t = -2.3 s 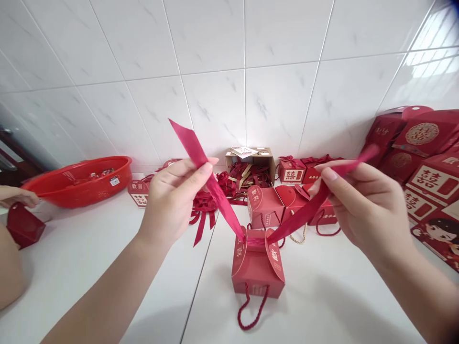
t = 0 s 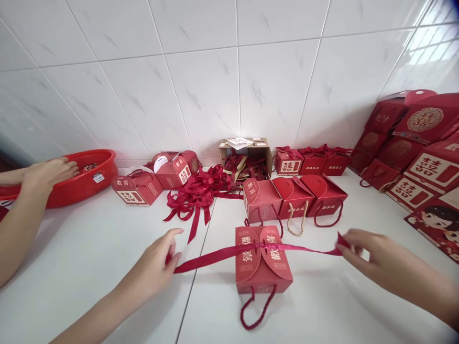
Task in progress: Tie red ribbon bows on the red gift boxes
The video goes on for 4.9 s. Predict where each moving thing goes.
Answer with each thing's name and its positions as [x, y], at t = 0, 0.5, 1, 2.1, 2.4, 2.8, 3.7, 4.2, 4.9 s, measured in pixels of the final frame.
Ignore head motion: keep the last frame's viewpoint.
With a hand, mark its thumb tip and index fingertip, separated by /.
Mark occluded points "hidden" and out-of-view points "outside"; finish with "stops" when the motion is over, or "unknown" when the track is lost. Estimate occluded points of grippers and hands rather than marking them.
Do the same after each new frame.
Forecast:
red gift box with red cord handle: [262, 260] [263, 260] [266, 257] [272, 280] [274, 275] [266, 280] [262, 268] [262, 267] [286, 144]
red satin ribbon: [260, 246] [260, 244] [263, 246] [268, 255] [269, 259] [271, 258] [260, 256] [258, 249] [286, 130]
left hand: [179, 245]/[183, 232] [249, 253]/[257, 239] [247, 243]/[237, 250] [253, 248]/[268, 248] [254, 261]/[279, 251] [254, 258]/[269, 268] [239, 244]/[226, 251] [226, 257]/[234, 234] [242, 286]/[246, 252]
right hand: [334, 240]/[337, 241] [271, 271]/[262, 232] [287, 246]/[279, 229] [278, 257]/[277, 261] [265, 263]/[266, 268] [278, 272]/[282, 274] [304, 268]/[309, 276] [289, 305]/[278, 248] [283, 145]/[294, 133]

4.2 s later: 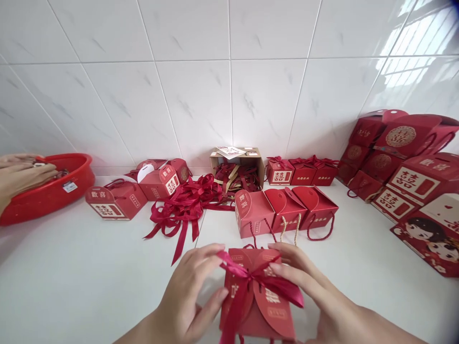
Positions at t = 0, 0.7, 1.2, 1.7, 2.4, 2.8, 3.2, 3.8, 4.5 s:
red gift box with red cord handle: [257, 296] [279, 155] [279, 154] [286, 155] stops
red satin ribbon: [252, 276] [278, 140] [277, 139] [285, 140] stops
red gift box with red cord handle: [254, 213] [254, 213] [254, 213] [254, 213] [254, 213] [254, 209] [249, 221] [246, 259] [250, 263]
red satin ribbon: hidden hidden hidden [187, 233] [286, 242] [351, 255] [437, 273] [310, 270] [309, 272]
left hand: [216, 284]/[226, 258] [234, 314]/[239, 272] [222, 309]/[231, 265] [194, 234]/[193, 234] [252, 223]/[258, 211] [259, 217]/[245, 188] [244, 220]/[245, 191] [245, 248]/[255, 241] [253, 250]/[263, 247]
right hand: [288, 342]/[275, 275] [276, 155]/[286, 144] [277, 154]/[289, 140] [264, 224]/[245, 220] [313, 274]/[328, 287] unknown

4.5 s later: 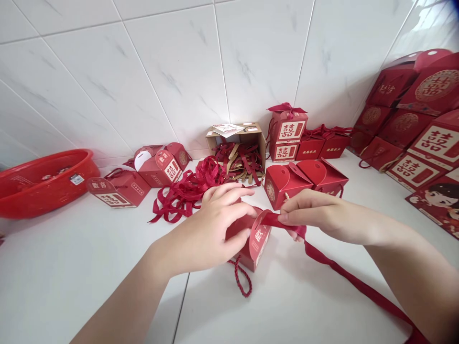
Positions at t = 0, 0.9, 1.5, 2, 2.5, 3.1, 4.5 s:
red gift box with red cord handle: [250, 241] [249, 240] [250, 238] [245, 238] [257, 239] [261, 246] [274, 252]
red satin ribbon: [310, 248] [302, 252] [297, 254] [274, 240] [316, 261] [297, 241] [235, 221]
left hand: [250, 229]/[261, 226] [247, 227]/[257, 228] [246, 226]/[248, 238] [238, 205]/[243, 184] [242, 211]/[244, 204] [239, 219]/[245, 203] [178, 172]/[167, 174]
right hand: [277, 219]/[287, 232] [277, 226]/[291, 242] [271, 225]/[278, 239] [266, 211]/[265, 220] [335, 186]/[321, 214] [264, 211]/[276, 224] [318, 230]/[334, 237]

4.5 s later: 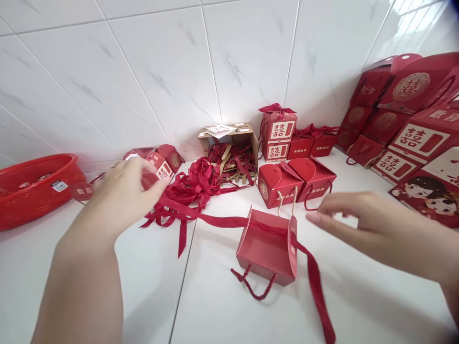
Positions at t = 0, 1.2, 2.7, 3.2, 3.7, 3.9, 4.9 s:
red gift box with red cord handle: [268, 247] [268, 247] [270, 281] [275, 290] [271, 287] [268, 280] [258, 243]
red satin ribbon: [229, 222] [265, 242] [263, 233] [266, 236] [282, 153] [261, 187] [258, 226]
left hand: [170, 175]/[158, 177] [210, 243]/[202, 252] [181, 157]/[192, 153] [233, 120]/[257, 120] [281, 165]/[281, 188] [255, 166]/[233, 201] unknown
right hand: [309, 226]/[324, 232] [312, 236]/[322, 241] [384, 128]/[365, 141] [321, 115]/[322, 122] [298, 141]/[287, 165] [293, 175]/[266, 181] [333, 222]/[326, 205]

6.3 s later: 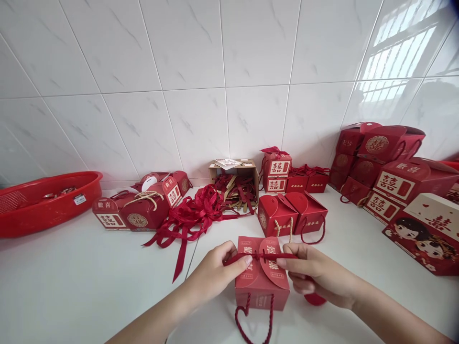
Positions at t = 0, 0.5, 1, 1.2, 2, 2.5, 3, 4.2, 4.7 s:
red gift box with red cord handle: [261, 272] [258, 277] [269, 288] [269, 286] [259, 272] [258, 269] [255, 264] [280, 206] [299, 163]
red satin ribbon: [260, 256] [257, 264] [266, 249] [265, 253] [258, 256] [258, 255] [255, 248] [279, 179] [297, 150]
left hand: [252, 256]/[245, 263] [230, 275]/[228, 281] [256, 248]/[270, 250] [255, 260]/[273, 253] [232, 249]/[228, 258] [235, 242]/[227, 247] [229, 241]/[227, 244] [224, 238]/[227, 242] [225, 236]/[229, 242]
right hand: [276, 258]/[292, 268] [298, 264]/[312, 275] [270, 252]/[272, 264] [261, 260]/[265, 266] [293, 258]/[305, 258] [296, 268]/[305, 282] [283, 248]/[285, 238] [287, 217]/[295, 179] [290, 164]/[304, 152]

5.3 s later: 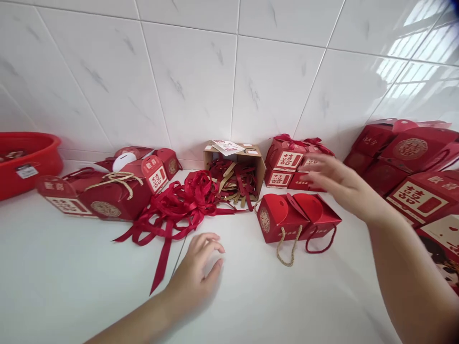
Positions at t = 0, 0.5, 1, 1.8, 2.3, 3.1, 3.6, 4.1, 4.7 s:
red gift box with gold cord handle: [282, 217] [282, 217] [282, 217] [282, 217] [282, 217] [282, 217] [282, 217] [273, 228] [240, 247]
red satin ribbon: hidden [194, 228] [234, 257] [221, 249] [219, 253] [281, 246] [385, 261] [414, 278] [337, 261]
left hand: [218, 257]/[221, 252] [194, 235]/[198, 234] [224, 282]/[219, 298] [214, 258]/[215, 268] [219, 264]/[222, 258] [236, 292]/[242, 307] [303, 266]/[304, 252] [286, 231]/[279, 217] [248, 231]/[250, 231]
right hand: [313, 179]/[309, 158] outside/[245, 336] [242, 223]/[239, 234] [242, 260]/[245, 279] [225, 247]/[228, 263] [352, 162]/[360, 160] [445, 159]/outside [377, 173]/[402, 197] [278, 222]/[284, 230]

